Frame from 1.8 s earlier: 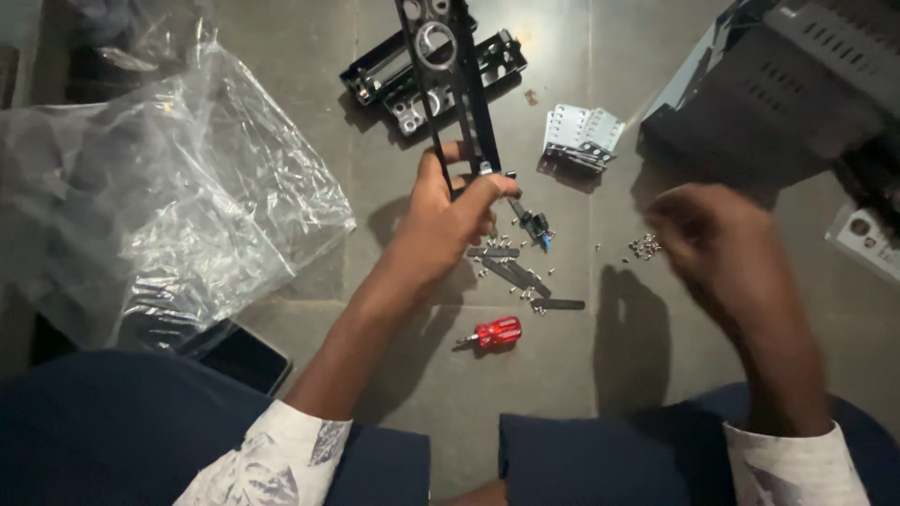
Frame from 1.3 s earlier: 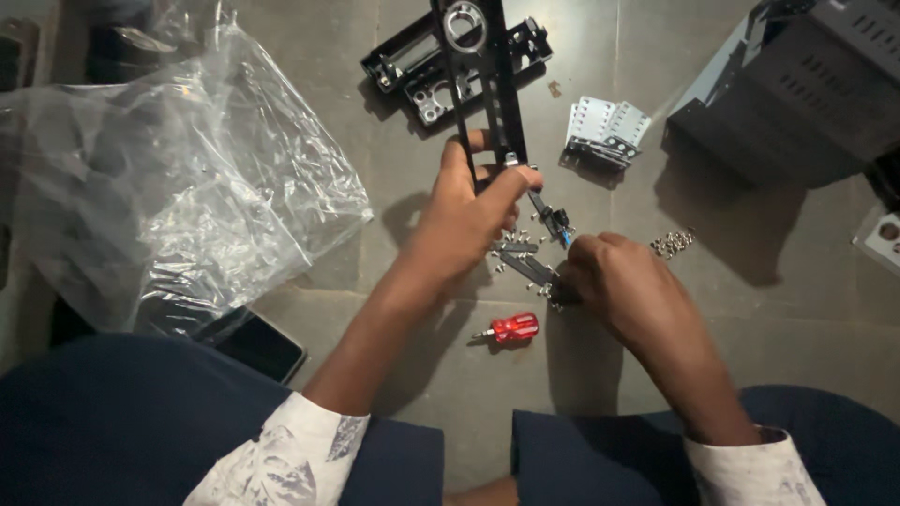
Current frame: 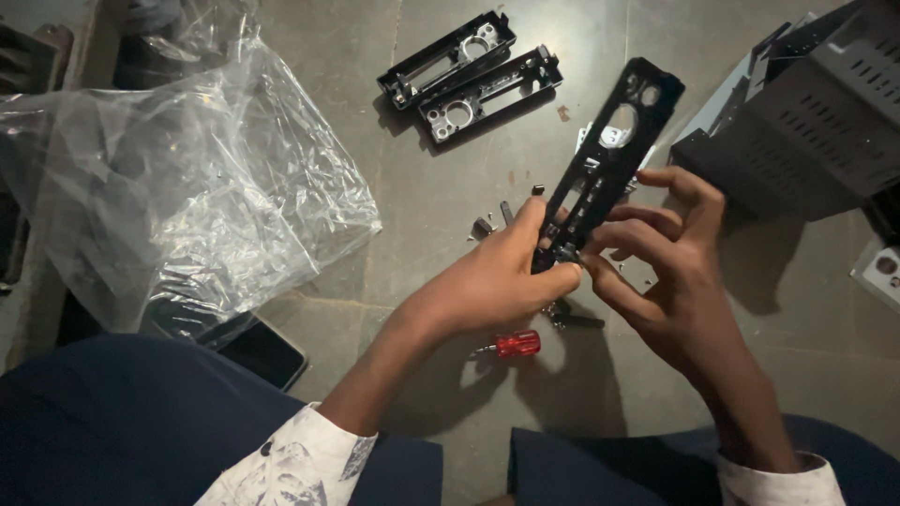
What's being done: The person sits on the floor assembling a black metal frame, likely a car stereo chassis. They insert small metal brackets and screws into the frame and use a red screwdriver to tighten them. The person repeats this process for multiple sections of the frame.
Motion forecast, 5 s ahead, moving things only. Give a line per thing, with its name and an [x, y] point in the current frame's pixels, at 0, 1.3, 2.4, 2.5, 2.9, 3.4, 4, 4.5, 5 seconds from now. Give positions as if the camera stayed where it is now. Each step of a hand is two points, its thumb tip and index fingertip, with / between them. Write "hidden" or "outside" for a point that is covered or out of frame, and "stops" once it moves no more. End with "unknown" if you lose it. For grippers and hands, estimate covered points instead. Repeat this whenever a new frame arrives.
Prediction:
long black stereo faceplate frame: [605, 166] [623, 176] [595, 159] [595, 159] [531, 125] [510, 111] [560, 132] [567, 131] [585, 127]
stubby red screwdriver: [513, 346] [513, 346] [513, 346] [513, 346] [513, 346] [626, 253] [607, 246] [603, 242] [594, 245]
left hand: [570, 274]/[550, 240] [576, 277]/[555, 229] [604, 266]/[583, 228] [600, 269]/[578, 229] [554, 211]/[532, 175] [539, 201]/[512, 169] [568, 233]/[532, 205] [570, 237]/[528, 205] [572, 244]/[536, 191]
right hand: [591, 266]/[599, 242] [582, 264]/[597, 253] [612, 259]/[604, 242] [611, 258]/[602, 242] [586, 286]/[585, 264] [600, 266]/[601, 235] [594, 255]/[610, 222] [593, 255]/[608, 225] [606, 244]/[601, 247]

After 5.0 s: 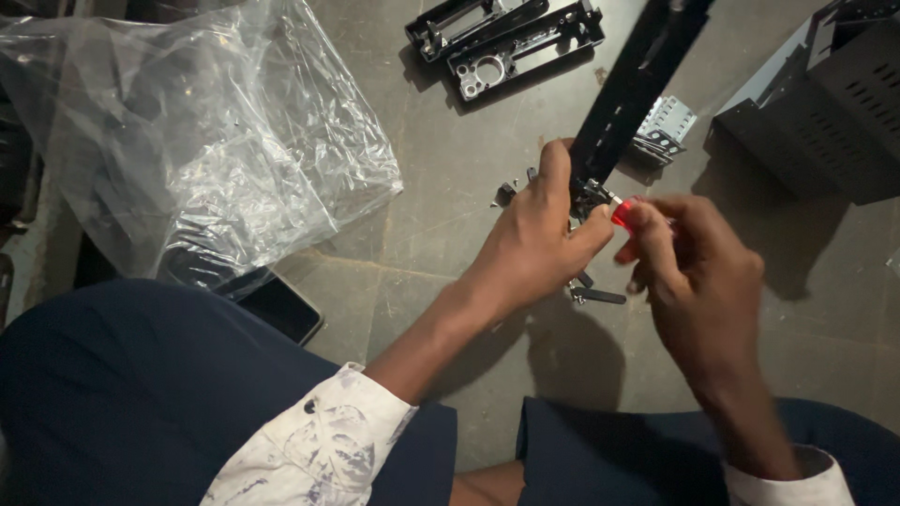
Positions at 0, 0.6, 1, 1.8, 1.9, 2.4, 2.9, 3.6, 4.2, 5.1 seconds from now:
long black stereo faceplate frame: [631, 87] [679, 99] [675, 105] [704, 114] [710, 122] [719, 120] [717, 106] [709, 120] [724, 109] [709, 105]
stubby red screwdriver: [629, 216] [643, 218] [629, 225] [634, 237] [634, 239] [636, 233] [631, 230] [630, 231] [642, 234] [630, 226]
left hand: [604, 214]/[570, 156] [609, 224]/[593, 146] [606, 214]/[589, 139] [612, 216]/[607, 138] [611, 228]/[610, 145] [601, 219]/[610, 138] [603, 213]/[607, 131] [599, 219]/[605, 137] [610, 225]/[614, 139] [596, 213]/[605, 128]
right hand: [641, 216]/[633, 220] [659, 214]/[636, 231] [621, 233]/[625, 228] [645, 224]/[617, 246] [663, 206]/[631, 266] [656, 219]/[624, 247] [633, 218]/[625, 229] [662, 207]/[622, 234] [676, 198]/[624, 248] [608, 234]/[634, 222]

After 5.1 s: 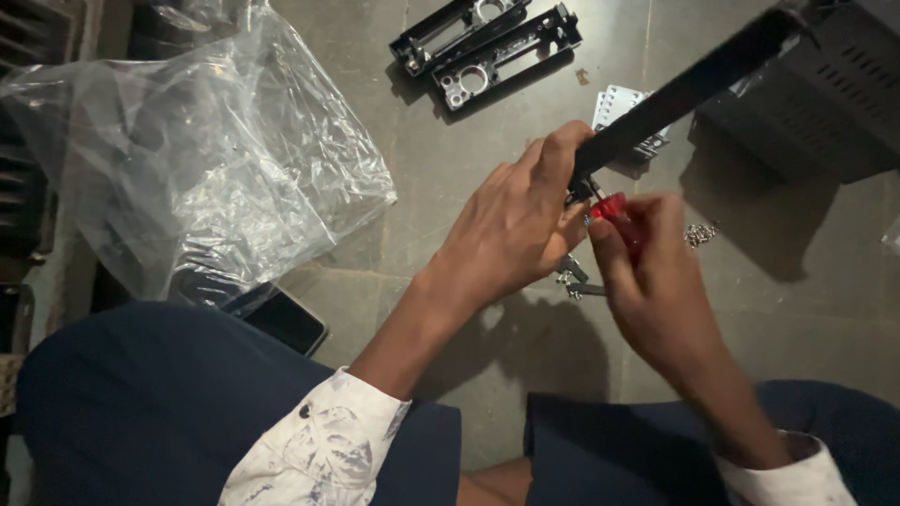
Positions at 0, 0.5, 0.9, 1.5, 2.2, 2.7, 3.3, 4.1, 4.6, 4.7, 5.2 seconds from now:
long black stereo faceplate frame: [678, 98] [691, 109] [701, 100] [687, 101] [684, 98] [673, 97] [687, 99] [635, 89] [567, 96] [572, 99] [594, 111]
stubby red screwdriver: [613, 219] [618, 228] [618, 217] [607, 214] [609, 213] [612, 225] [599, 217] [606, 218] [685, 215] [674, 217] [632, 237]
left hand: [581, 209]/[580, 128] [571, 217]/[586, 135] [586, 211]/[588, 129] [581, 216]/[582, 135] [584, 221]/[585, 135] [583, 216]/[582, 129] [577, 221]/[584, 134] [580, 209]/[564, 130] [555, 176]/[568, 158] [558, 176]/[574, 161] [580, 194]/[577, 174]
right hand: [594, 229]/[619, 215] [654, 192]/[606, 250] [604, 222]/[623, 221] [592, 227]/[620, 211] [601, 218]/[615, 209] [629, 199]/[611, 222] [613, 213]/[609, 218] [637, 184]/[595, 232] [640, 206]/[641, 192] [625, 213]/[630, 191] [596, 232]/[604, 197]

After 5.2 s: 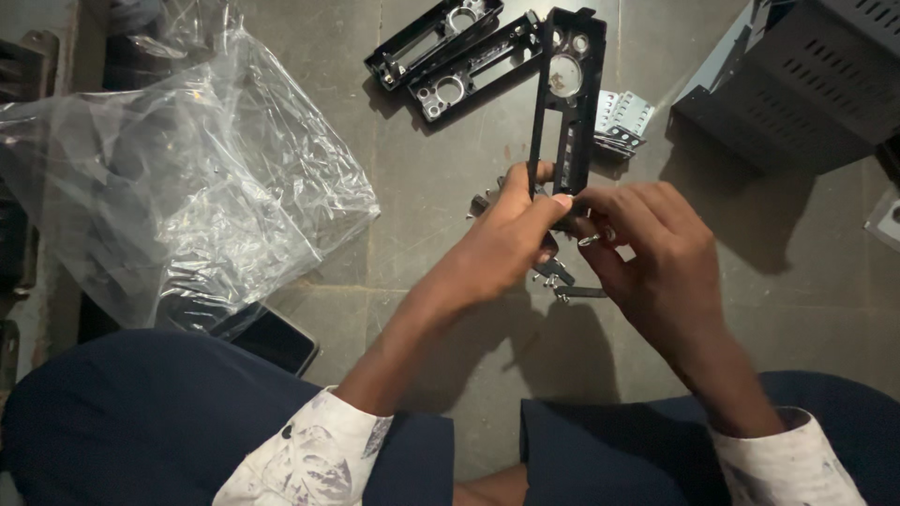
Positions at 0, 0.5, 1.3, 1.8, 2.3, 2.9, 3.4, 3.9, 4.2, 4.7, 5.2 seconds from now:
long black stereo faceplate frame: [565, 115] [561, 118] [473, 85] [477, 86] [476, 70] [479, 67] [522, 87] [531, 97] [538, 95] [554, 95] [559, 100]
stubby red screwdriver: [610, 236] [611, 235] hidden hidden hidden [597, 251] [615, 257] [620, 254] [620, 252] [618, 252] [625, 255]
left hand: [558, 197]/[556, 177] [559, 200]/[559, 181] [488, 143]/[488, 131] [489, 143]/[494, 140] [489, 141]/[499, 134] [498, 146]/[507, 133] [540, 180]/[538, 157] [547, 188]/[547, 170] [556, 189]/[554, 165] [555, 197]/[560, 175] [561, 198]/[560, 175]
right hand: [576, 233]/[580, 199] [583, 235]/[580, 199] [584, 269]/[587, 236] [569, 270]/[564, 262] [565, 266]/[569, 254] [573, 253]/[583, 234] [588, 214]/[592, 214] [583, 216]/[595, 204] [582, 217]/[593, 199] [583, 222]/[595, 213] [590, 221]/[598, 214]

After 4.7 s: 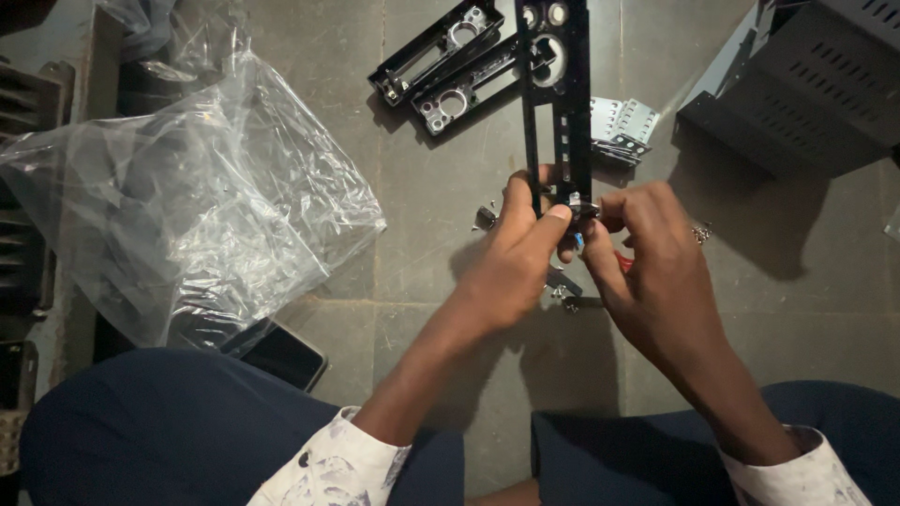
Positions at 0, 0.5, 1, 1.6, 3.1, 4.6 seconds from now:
long black stereo faceplate frame: [555, 107] [560, 112] [549, 113] [544, 117] [499, 108] [559, 111]
stubby red screwdriver: [624, 263] [632, 265] [611, 274] [611, 276] [623, 265] [608, 237]
left hand: [559, 208]/[564, 185] [564, 209]/[564, 185] [562, 205]/[568, 183] [556, 209]/[559, 190] [517, 186]/[529, 174] [552, 226]/[522, 166]
right hand: [588, 233]/[600, 223] [595, 232]/[603, 224] [600, 220]/[603, 222] [601, 222]/[609, 228] [601, 274]/[610, 245] [585, 256]/[597, 213]

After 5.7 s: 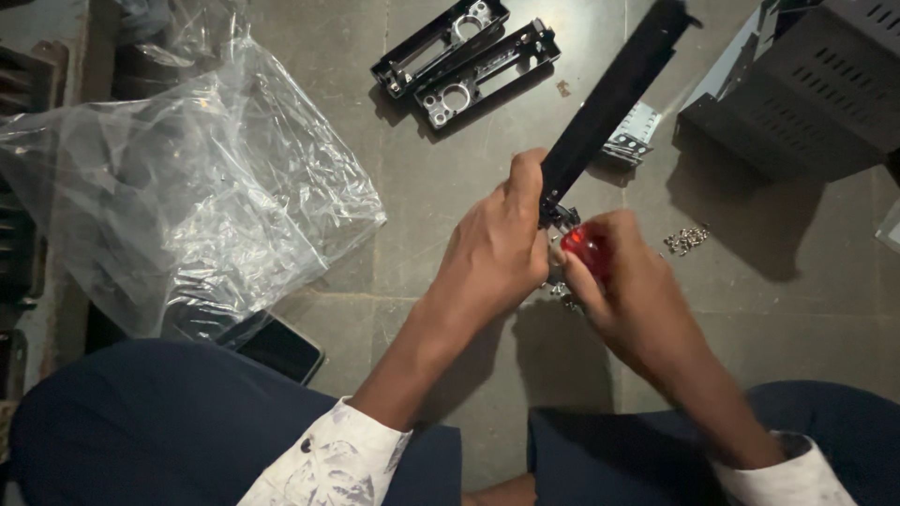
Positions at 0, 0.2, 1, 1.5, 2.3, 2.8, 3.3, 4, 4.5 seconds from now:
long black stereo faceplate frame: [609, 112] [614, 117] [615, 119] [619, 122] [617, 109] [623, 121] [609, 107] [574, 94] [590, 105]
stubby red screwdriver: [585, 250] [570, 250] [578, 262] [579, 261] [571, 258] [560, 258] [572, 242] [585, 234] [575, 250]
left hand: [534, 222]/[538, 158] [530, 217]/[538, 161] [533, 223]/[541, 166] [532, 229]/[538, 159] [533, 225]/[535, 160] [535, 223]/[538, 162] [534, 221]/[532, 160] [530, 179]/[539, 174] [557, 192]/[555, 157]
right hand: [568, 261]/[588, 241] [562, 267]/[585, 254] [583, 229]/[576, 275] [572, 241]/[571, 253] [569, 242]/[562, 263] [566, 239]/[560, 267] [557, 253]/[586, 240] [562, 248]/[593, 233] [580, 229]/[568, 256]

